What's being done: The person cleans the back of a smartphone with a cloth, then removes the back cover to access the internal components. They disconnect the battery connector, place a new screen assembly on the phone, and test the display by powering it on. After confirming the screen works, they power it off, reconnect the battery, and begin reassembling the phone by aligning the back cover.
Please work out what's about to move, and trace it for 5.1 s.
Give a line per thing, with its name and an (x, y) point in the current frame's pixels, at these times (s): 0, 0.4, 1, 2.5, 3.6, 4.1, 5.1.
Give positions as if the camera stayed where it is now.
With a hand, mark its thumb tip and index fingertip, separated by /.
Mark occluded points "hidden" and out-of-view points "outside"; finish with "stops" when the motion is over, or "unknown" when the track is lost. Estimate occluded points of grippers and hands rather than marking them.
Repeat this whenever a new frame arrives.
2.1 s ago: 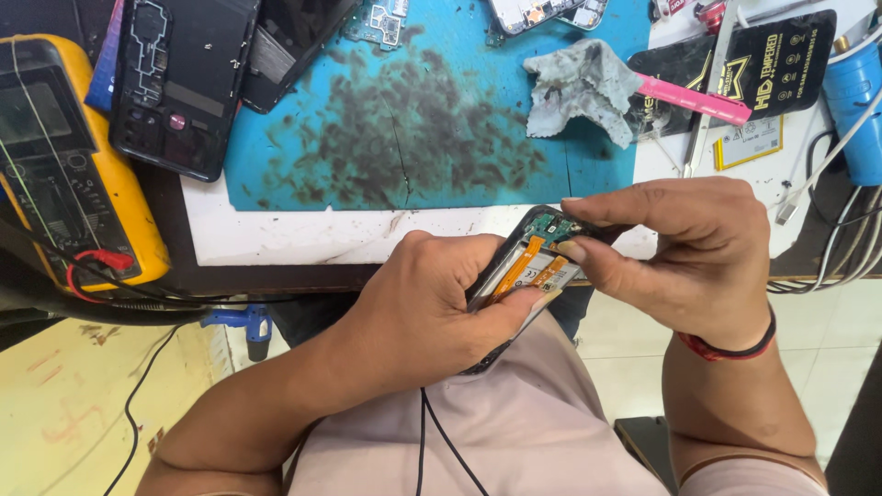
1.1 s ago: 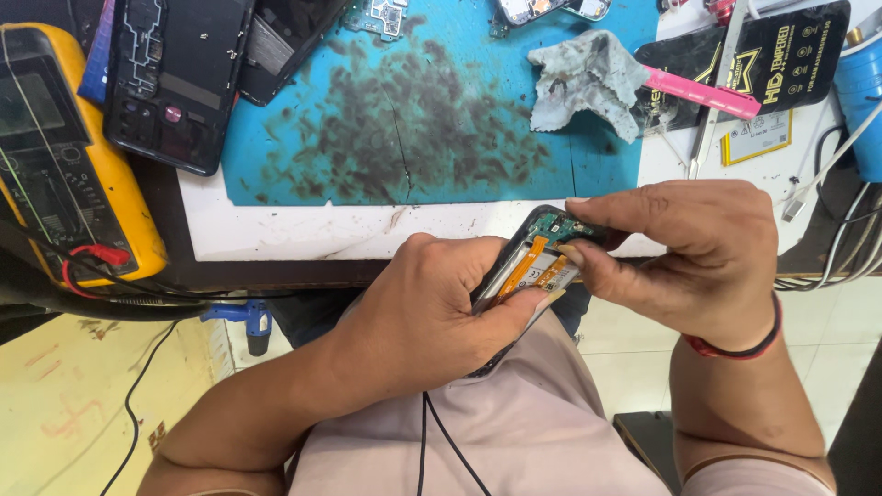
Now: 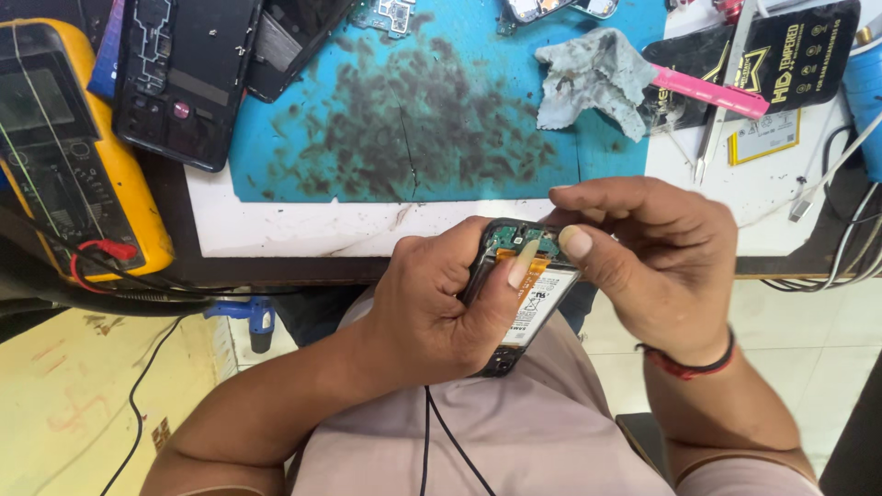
left hand: (521, 270)/(521, 265) (508, 261)/(516, 255) (514, 309)/(522, 253) (523, 323)/(521, 243) (530, 319)/(535, 249) (532, 321)/(537, 249) (512, 292)/(540, 282)
right hand: (569, 243)/(568, 201) (546, 247)/(555, 198) (544, 266)/(545, 226) (543, 244)/(565, 209) (561, 256)/(569, 231) (572, 264)/(575, 221) (560, 259)/(577, 215)

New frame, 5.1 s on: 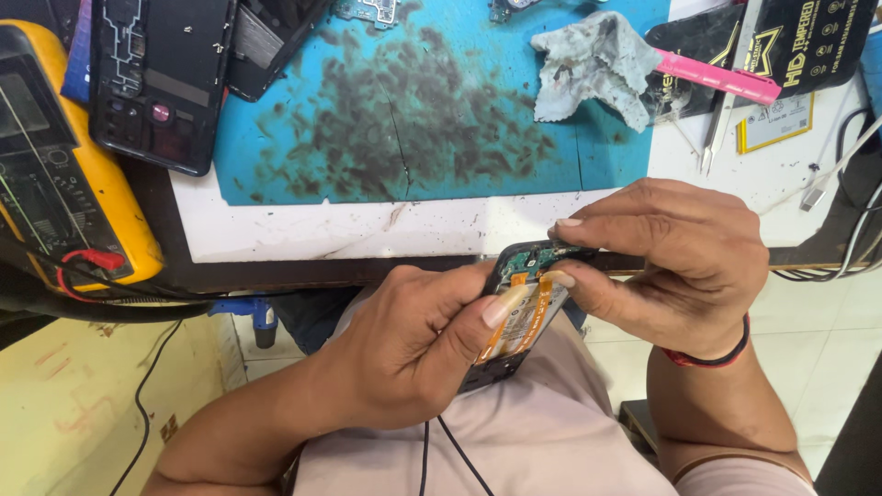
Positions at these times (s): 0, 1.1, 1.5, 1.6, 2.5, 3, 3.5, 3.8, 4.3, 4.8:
left hand: (502, 304)/(534, 289) (527, 320)/(529, 307) (525, 316)/(528, 297) (525, 317)/(526, 298) (515, 299)/(525, 305) (508, 293)/(518, 303) (525, 318)/(517, 301) (526, 317)/(518, 300) (526, 323)/(524, 297) (520, 311)/(534, 298)
right hand: (556, 264)/(574, 218) (553, 262)/(568, 217) (548, 260)/(568, 217) (547, 260)/(567, 217) (559, 270)/(573, 225) (557, 272)/(562, 227) (592, 263)/(587, 214) (556, 279)/(569, 232) (546, 265)/(569, 226) (624, 219)/(637, 213)

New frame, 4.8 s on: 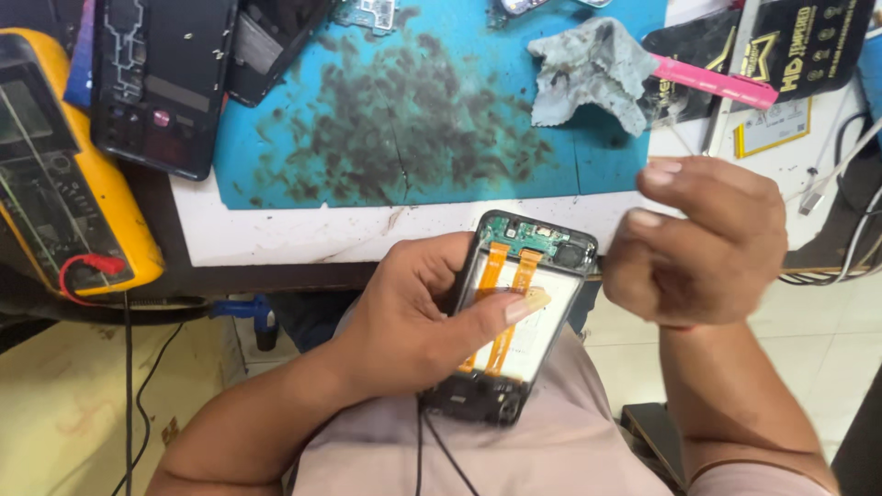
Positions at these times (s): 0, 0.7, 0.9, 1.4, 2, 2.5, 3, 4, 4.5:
black smartphone with open back: (513, 317) (496, 364) (482, 302) (426, 188) (420, 182) (441, 194) (455, 225) (460, 231) (451, 196)
left hand: (517, 305)/(531, 293) (505, 287)/(550, 233) (381, 235)/(458, 143) (439, 245)/(412, 89) (455, 225)/(404, 94) (433, 168)/(450, 151) (450, 192)/(464, 180) (464, 197)/(477, 193) (442, 164)/(471, 148)
right hand: (618, 213)/(630, 207) (589, 285)/(566, 263) (591, 264)/(585, 238) (553, 224)/(549, 210) (516, 236)/(522, 203) (497, 255)/(496, 220) (518, 219)/(504, 215) (524, 222)/(514, 221) (527, 213)/(518, 192)

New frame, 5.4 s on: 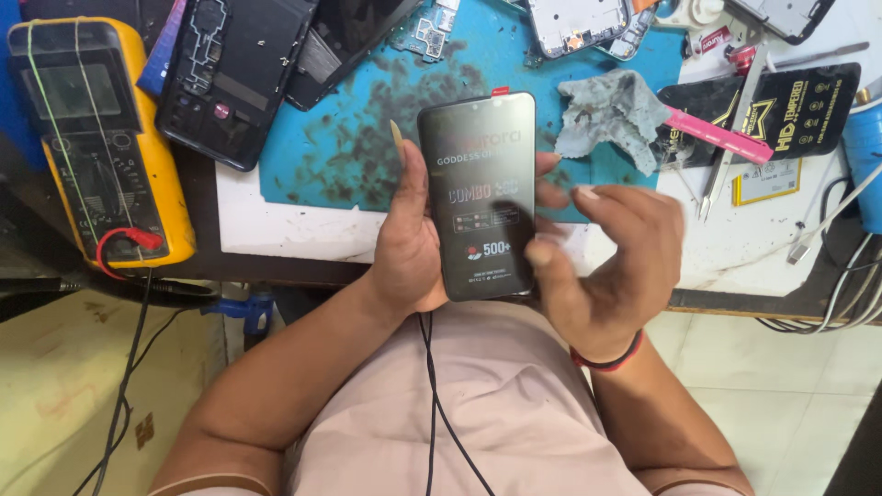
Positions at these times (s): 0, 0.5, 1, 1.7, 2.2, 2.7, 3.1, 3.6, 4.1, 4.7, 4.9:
black smartphone with open back: (481, 196) (485, 205) (479, 196) (440, 155) (457, 138) (460, 143) (461, 143) stops
left hand: (395, 143)/(537, 167) (403, 146)/(519, 160) (393, 138)/(525, 151) (338, 111)/(502, 131) (361, 88)/(514, 114) (372, 90)/(518, 119) (376, 91)/(518, 120) (377, 91)/(517, 114) (379, 91)/(519, 121) (380, 89)/(515, 116) (383, 93)/(509, 92)
right hand: (521, 240)/(572, 193) (482, 314)/(529, 208) (510, 306)/(551, 223) (487, 299)/(511, 239) (457, 295)/(488, 221) (467, 268)/(510, 197) (463, 292)/(502, 214) (476, 273)/(513, 204) (481, 287)/(499, 234) (476, 291)/(489, 245) (468, 296)/(483, 246)

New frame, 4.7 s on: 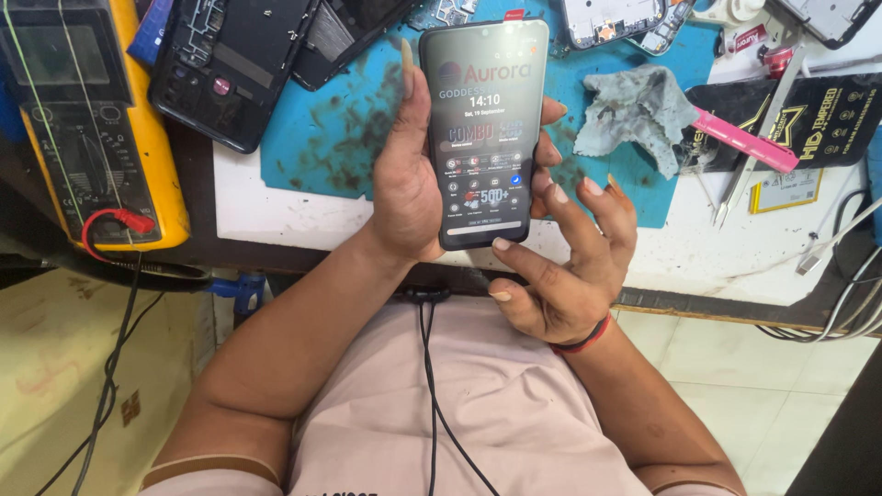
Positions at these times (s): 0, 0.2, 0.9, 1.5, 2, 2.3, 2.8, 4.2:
left hand: (398, 72)/(539, 109) (400, 75)/(531, 82) (396, 77)/(527, 83) (394, 73)/(529, 82) (395, 75)/(529, 82) (396, 77)/(526, 76) (393, 72)/(531, 93) (398, 75)/(530, 83)
right hand: (485, 289)/(497, 241) (476, 294)/(492, 242) (491, 282)/(501, 235) (499, 259)/(508, 221) (500, 258)/(508, 221) (500, 258)/(508, 220) (506, 263)/(518, 222) (491, 271)/(528, 214)

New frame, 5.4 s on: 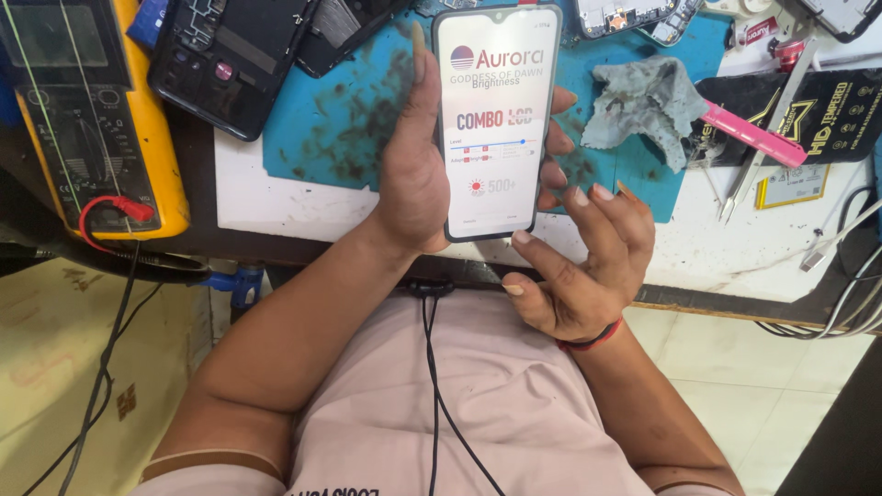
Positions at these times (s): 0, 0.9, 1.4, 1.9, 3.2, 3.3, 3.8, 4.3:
black smartphone with open back: (495, 123) (496, 121) (494, 120) (498, 122) (496, 123) (494, 123) (495, 124) (510, 137)
left hand: (405, 64)/(542, 76) (403, 63)/(547, 92) (407, 64)/(539, 73) (407, 65)/(543, 82) (405, 66)/(542, 82) (405, 64)/(539, 76) (406, 62)/(546, 90) (429, 72)/(547, 96)
right hand: (501, 279)/(519, 232) (518, 260)/(538, 216) (499, 261)/(538, 198) (483, 286)/(507, 236) (492, 284)/(507, 240) (489, 279)/(508, 231) (479, 284)/(513, 223) (476, 253)/(550, 140)

